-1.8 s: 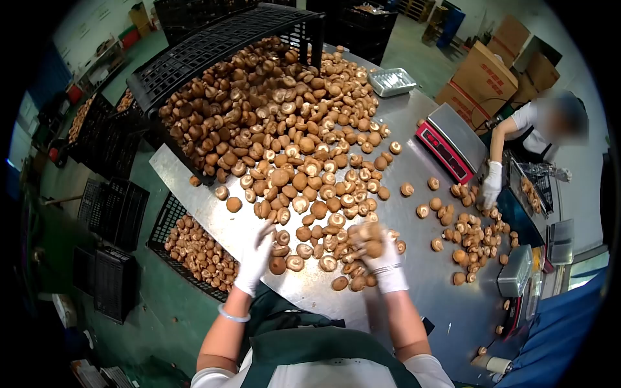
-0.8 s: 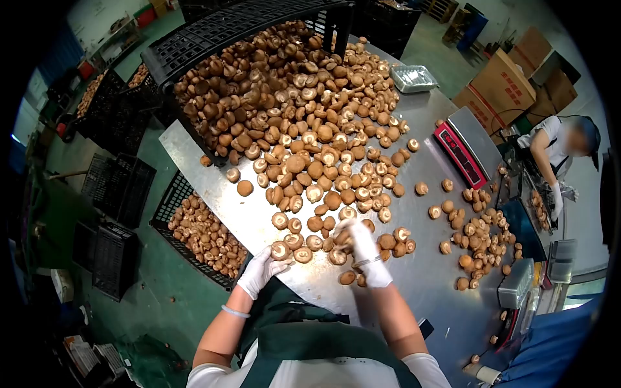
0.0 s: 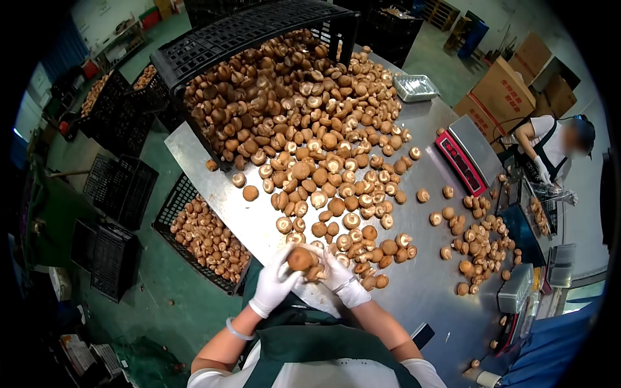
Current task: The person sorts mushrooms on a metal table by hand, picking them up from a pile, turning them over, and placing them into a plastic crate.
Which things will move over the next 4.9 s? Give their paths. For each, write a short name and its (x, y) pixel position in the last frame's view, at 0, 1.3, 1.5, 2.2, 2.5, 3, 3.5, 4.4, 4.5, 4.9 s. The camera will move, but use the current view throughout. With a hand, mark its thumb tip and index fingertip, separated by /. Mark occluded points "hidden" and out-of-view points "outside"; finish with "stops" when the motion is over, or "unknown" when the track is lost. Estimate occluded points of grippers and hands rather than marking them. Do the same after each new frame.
brown mushroom: hidden hidden hidden (359, 260) (359, 259) (348, 249) (222, 229) hidden hidden hidden
brown mushroom: (401, 255) (401, 255) (401, 255) (404, 256) (399, 240) (368, 251) (458, 242) hidden hidden hidden
brown mushroom: hidden hidden hidden (370, 303) (370, 303) (370, 303) (370, 303) (371, 296) (367, 287) (367, 271)
left hand: (299, 274)/(291, 245) (333, 272)/(340, 253) (311, 266)/(317, 250) (340, 265)/(345, 252) (356, 269)/(362, 250) (339, 244)/(348, 236) (212, 230)/(223, 226) (329, 275)/(334, 271) (331, 274)/(338, 270) (324, 271)/(332, 270)
right hand: (324, 248)/(304, 246) (349, 269)/(361, 247) (345, 301)/(348, 282) (432, 247)/(423, 242) (398, 244)/(405, 232) (386, 251)/(367, 248) (473, 247)/(460, 231) (376, 297)/(375, 285) (379, 286)/(370, 275) (377, 273)/(370, 262)

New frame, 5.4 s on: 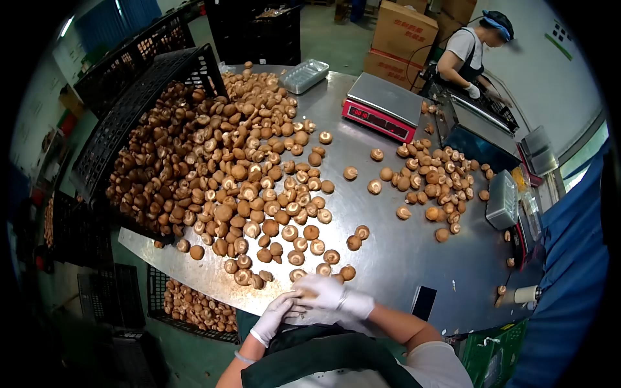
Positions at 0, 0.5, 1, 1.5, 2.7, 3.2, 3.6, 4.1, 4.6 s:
brown mushroom: (297, 275) (296, 276) (293, 274) (268, 311) hidden hidden hidden hidden hidden
brown mushroom: (354, 242) (353, 242) (381, 196) (381, 196) hidden hidden hidden hidden hidden
brown mushroom: hidden hidden hidden hidden hidden hidden hidden (250, 253) (246, 293)
left hand: (288, 299)/(297, 294) (299, 287)/(290, 269) (284, 273)/(294, 266) (257, 310)/(267, 303) (223, 229)/(211, 220) (273, 262)/(269, 243) (270, 259)/(260, 240) (247, 263)/(243, 246) (231, 290)/(239, 286)
right hand: (297, 300)/(291, 286) (361, 234)/(371, 211) (332, 263)/(334, 251) (333, 257)/(331, 244) (229, 221)/(224, 200) (290, 237)/(270, 227) (299, 259)/(285, 245) (288, 278)/(284, 264) (300, 285)/(290, 281)

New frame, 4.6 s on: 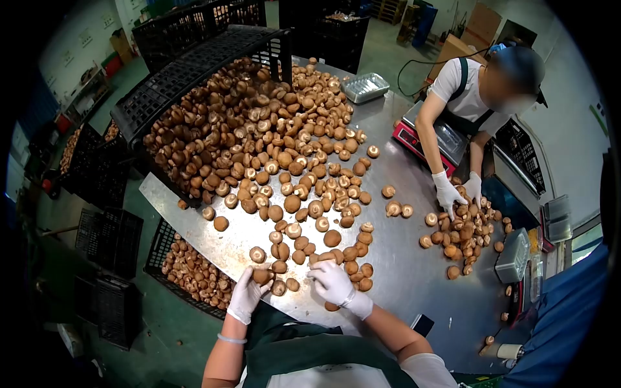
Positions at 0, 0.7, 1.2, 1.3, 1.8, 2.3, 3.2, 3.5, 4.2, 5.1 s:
handful of brown mushrooms: hidden (293, 281) (288, 278) (283, 278) (290, 260) (319, 250) hidden hidden hidden hidden
handful of brown mushrooms: hidden (326, 246) (313, 209) (319, 217) (325, 251) (335, 262) hidden hidden hidden hidden
left hand: (250, 269)/(258, 268) (296, 273)/(298, 262) (282, 269)/(292, 265) (274, 268)/(288, 265) (285, 256)/(292, 247) (307, 258)/(308, 241) (278, 246)/(274, 232) (273, 250)/(270, 237) (269, 254)/(267, 244) (268, 255)/(268, 245)
right hand: (318, 282)/(311, 275) (319, 254)/(323, 241) (310, 214)/(310, 197) (315, 209)/(312, 201) (333, 241)/(314, 238) (349, 256)/(332, 242) (479, 279)/(483, 283) (469, 242)/(477, 251) (384, 202)/(389, 186) (375, 191)/(377, 181)

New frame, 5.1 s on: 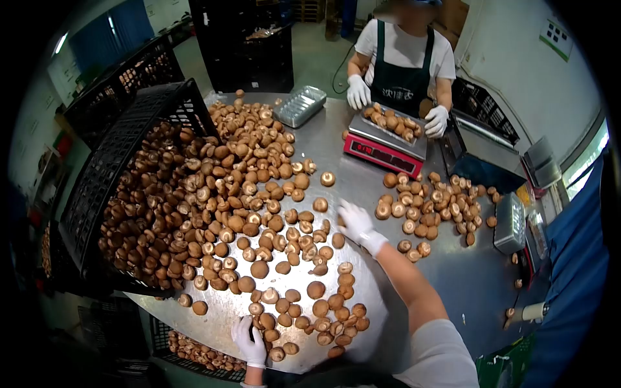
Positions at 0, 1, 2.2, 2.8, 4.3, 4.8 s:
handful of brown mushrooms: hidden hidden hidden hidden (276, 357) (399, 231)
left hand: (255, 329)/(250, 319) (256, 329)/(251, 320) (255, 328)/(252, 319) (256, 328)/(252, 319) (267, 363)/(257, 348) (252, 361)/(247, 350)
right hand: (341, 224)/(340, 213) (323, 204)/(322, 186) (280, 182)/(283, 169) (276, 225)/(270, 232) (281, 345)/(267, 344) (411, 229)/(395, 224)

